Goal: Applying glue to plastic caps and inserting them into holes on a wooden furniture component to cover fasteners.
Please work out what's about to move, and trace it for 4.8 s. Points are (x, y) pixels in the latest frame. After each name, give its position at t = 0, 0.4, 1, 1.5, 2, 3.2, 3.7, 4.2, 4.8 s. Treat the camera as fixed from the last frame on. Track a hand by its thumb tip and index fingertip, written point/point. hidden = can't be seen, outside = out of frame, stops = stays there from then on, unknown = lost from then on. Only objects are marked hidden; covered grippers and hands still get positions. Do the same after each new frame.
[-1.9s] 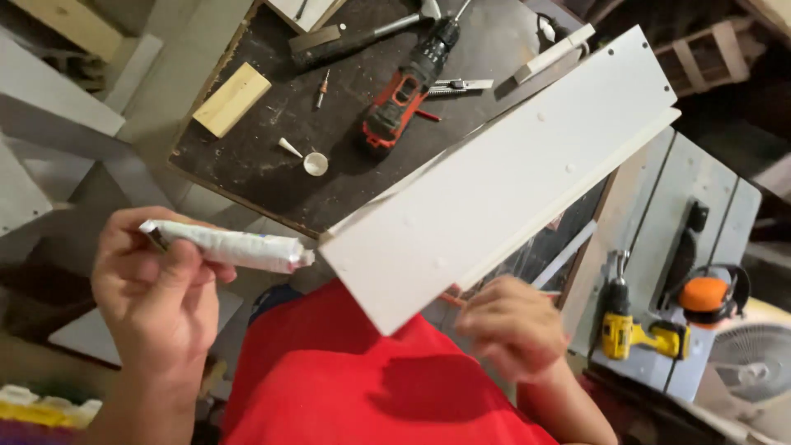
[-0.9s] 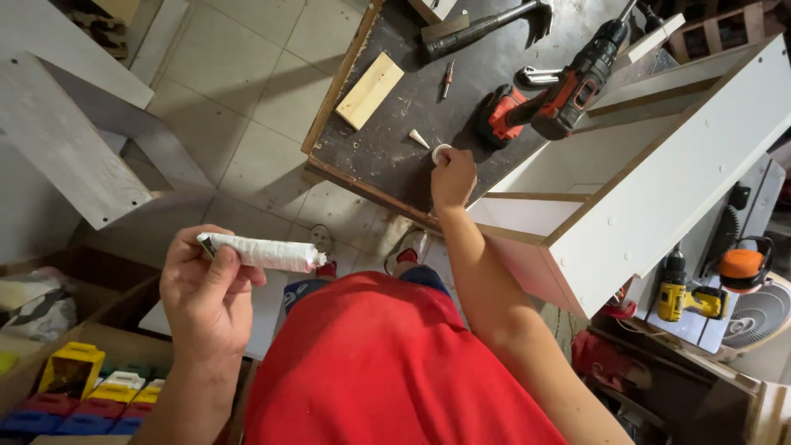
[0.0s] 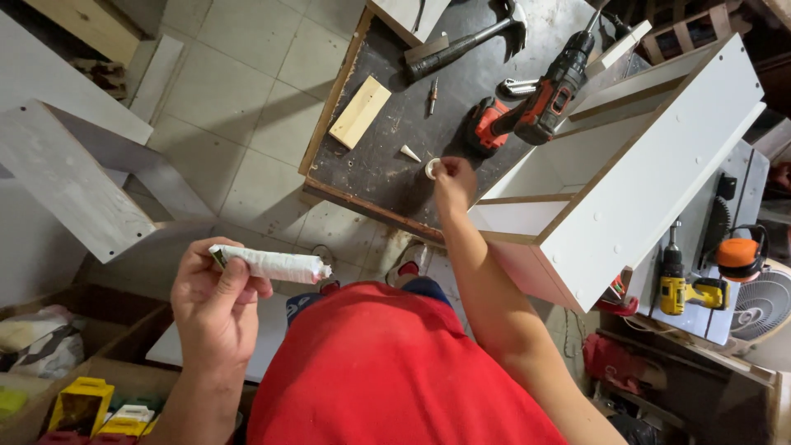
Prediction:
white glue tube: (272, 265) (331, 246) (609, 231) (790, 255) outside outside outside outside outside
small white plastic cap: hidden hidden (680, 285) (771, 272) (775, 283) (749, 271) (754, 264) (752, 258) (750, 247)
left hand: (238, 263)/(235, 250) (296, 240)/(292, 229) (601, 215)/(581, 193) (787, 250)/(775, 230) outside outside outside outside outside
right hand: (440, 164)/(440, 161) (459, 211)/(462, 203) (679, 279)/(680, 291) (784, 277)/(770, 274) (772, 284)/(781, 280) (749, 274)/(753, 269) (756, 269)/(753, 260) (756, 264)/(751, 255) (756, 252)/(744, 243)

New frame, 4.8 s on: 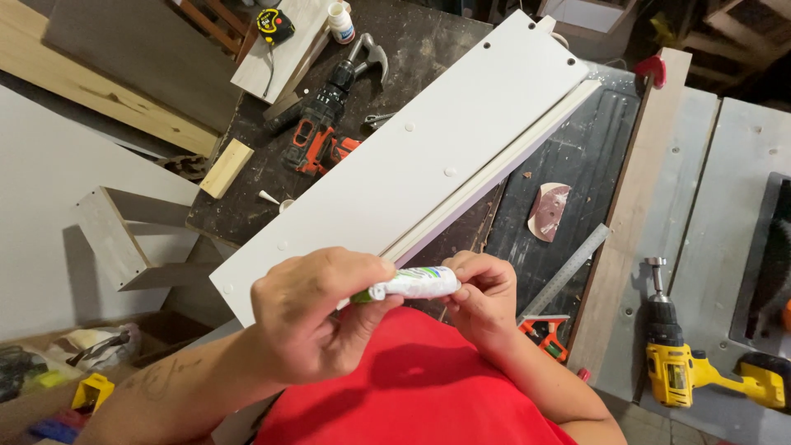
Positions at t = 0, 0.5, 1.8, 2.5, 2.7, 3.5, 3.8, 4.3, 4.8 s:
white glue tube: (412, 284) (416, 265) (252, 270) (254, 268) (256, 266) (261, 267) stops
small white plastic cap: (457, 286) (458, 274) (576, 59) stops
left hand: (390, 297)/(387, 271) (392, 284)/(389, 255) (228, 266)/(221, 256) (227, 266)/(219, 254) (230, 263)/(225, 253) (237, 263)/(239, 254) (238, 264)/(229, 252) stops
right hand: (458, 292)/(456, 280) (460, 281)/(459, 272) (581, 66)/(578, 60) (587, 60)/(576, 64) (591, 63)/(573, 66) (589, 70)/(579, 56) (586, 67)/(577, 62) (591, 68)/(572, 64) (583, 66)/(574, 63)

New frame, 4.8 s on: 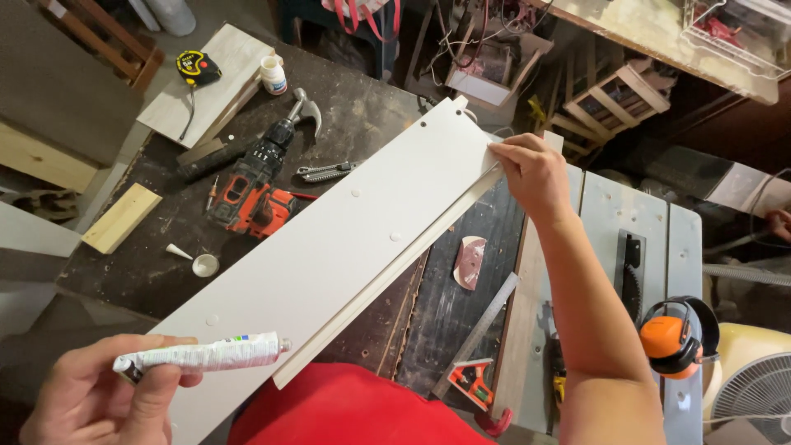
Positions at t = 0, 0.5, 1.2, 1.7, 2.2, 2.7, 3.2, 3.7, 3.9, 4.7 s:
white glue tube: (201, 356) (196, 363) (211, 353) (228, 348) (225, 350) (296, 314) (364, 322) (366, 321) (367, 327) (362, 335)
small white plastic cap: (489, 147) (489, 145) hidden hidden hidden (419, 288) (415, 331) (408, 321) (406, 323) (399, 320)
left hand: (169, 357)/(148, 339) (166, 366)/(142, 346) (181, 356)/(157, 339) (196, 352)/(176, 332) (194, 353)/(174, 335) (261, 322)/(243, 296) (340, 322)/(330, 296) (342, 322)/(329, 298) (345, 328)/(334, 306) (346, 342)/(332, 319)
right hand: (498, 151)/(491, 147) (498, 150)/(491, 145) (492, 143)/(488, 142) (507, 150)/(511, 160) (501, 145)/(492, 144) (442, 284)/(427, 290) (425, 319)/(419, 327) (405, 330)/(411, 310) (401, 331)/(410, 313) (397, 330)/(406, 316)

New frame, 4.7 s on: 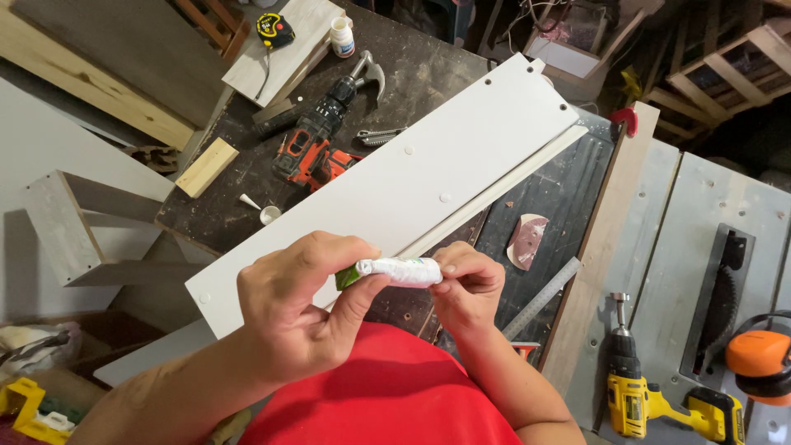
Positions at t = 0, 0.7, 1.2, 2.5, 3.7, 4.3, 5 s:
white glue tube: (395, 272) (398, 274) (369, 262) (245, 281) (253, 279) stops
small white plastic cap: (440, 277) (439, 277) (462, 263) (561, 107) stops
left hand: (379, 277)/(367, 253) (386, 279)/(374, 258) (358, 271)/(342, 249) (212, 276)/(196, 261) (221, 272)/(207, 260) (222, 276)/(208, 259) (227, 277)/(212, 259)
right hand: (437, 286)/(447, 274) (433, 289)/(442, 271) (462, 269)/(466, 261) (565, 108)/(562, 96) (571, 113)/(564, 103) (570, 111)/(564, 104) (568, 107)/(570, 98)

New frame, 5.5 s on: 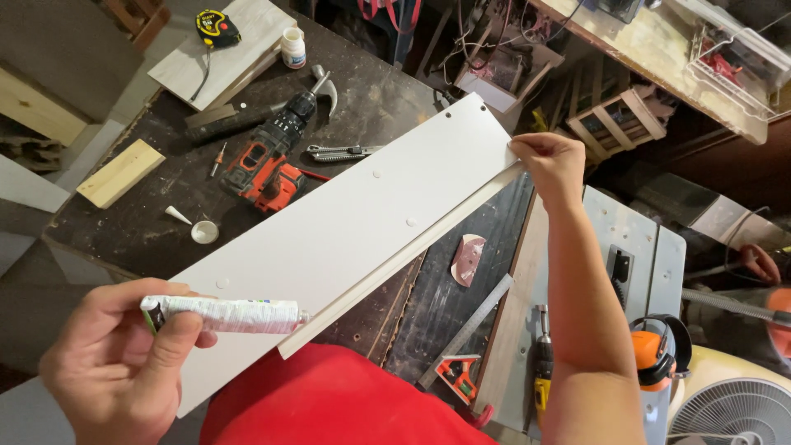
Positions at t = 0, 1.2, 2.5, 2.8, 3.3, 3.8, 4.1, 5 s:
white glue tube: (226, 314) (218, 315) (227, 306) (227, 305) (218, 310) (214, 315) (206, 321) (199, 341)
left hand: (191, 314)/(170, 290) (186, 309)/(164, 293) (203, 306)/(201, 292) (202, 303)/(195, 285) (191, 309)/(183, 289) (184, 318)/(171, 294) (175, 322)/(167, 302) (167, 341)/(151, 319)
right hand: (510, 146)/(513, 137) (525, 149)/(523, 140) (516, 155)/(510, 148) (510, 158)/(508, 148) (510, 157)/(507, 149) (510, 158)/(506, 152) (514, 161)/(513, 149) (516, 166)/(511, 149)

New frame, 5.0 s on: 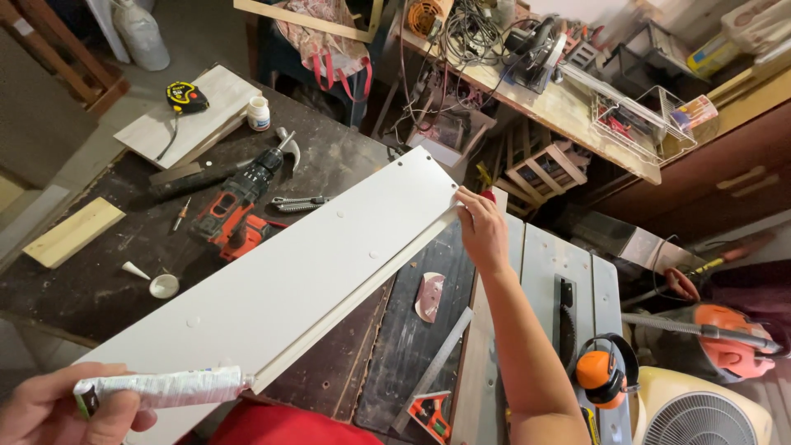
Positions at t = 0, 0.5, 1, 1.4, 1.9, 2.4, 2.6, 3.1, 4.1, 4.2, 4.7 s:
white glue tube: (163, 389) (162, 402) (154, 403) (163, 387) (170, 371) (179, 359) (178, 359) (183, 356) (144, 363) (118, 356) outside
small white plastic cap: (459, 203) (453, 188) (454, 186) (454, 188) hidden hidden hidden hidden hidden hidden hidden
left hand: (130, 390)/(113, 370) (127, 402)/(110, 383) (121, 398)/(113, 386) (131, 384)/(121, 371) (143, 371)/(141, 356) (148, 354)/(137, 339) (150, 353)/(141, 340) (154, 351)/(141, 339) (103, 359)/(101, 346) (72, 356)/(73, 343) outside
right hand: (460, 207)/(455, 194) (455, 192)/(455, 185) (458, 191)/(456, 183) (455, 191)/(456, 187) (456, 191)/(455, 188) (457, 190)/(454, 185) (458, 191)/(454, 186) (451, 198)/(451, 194) (462, 213)/(473, 210) (454, 216)/(464, 218) (316, 238)/(295, 258)

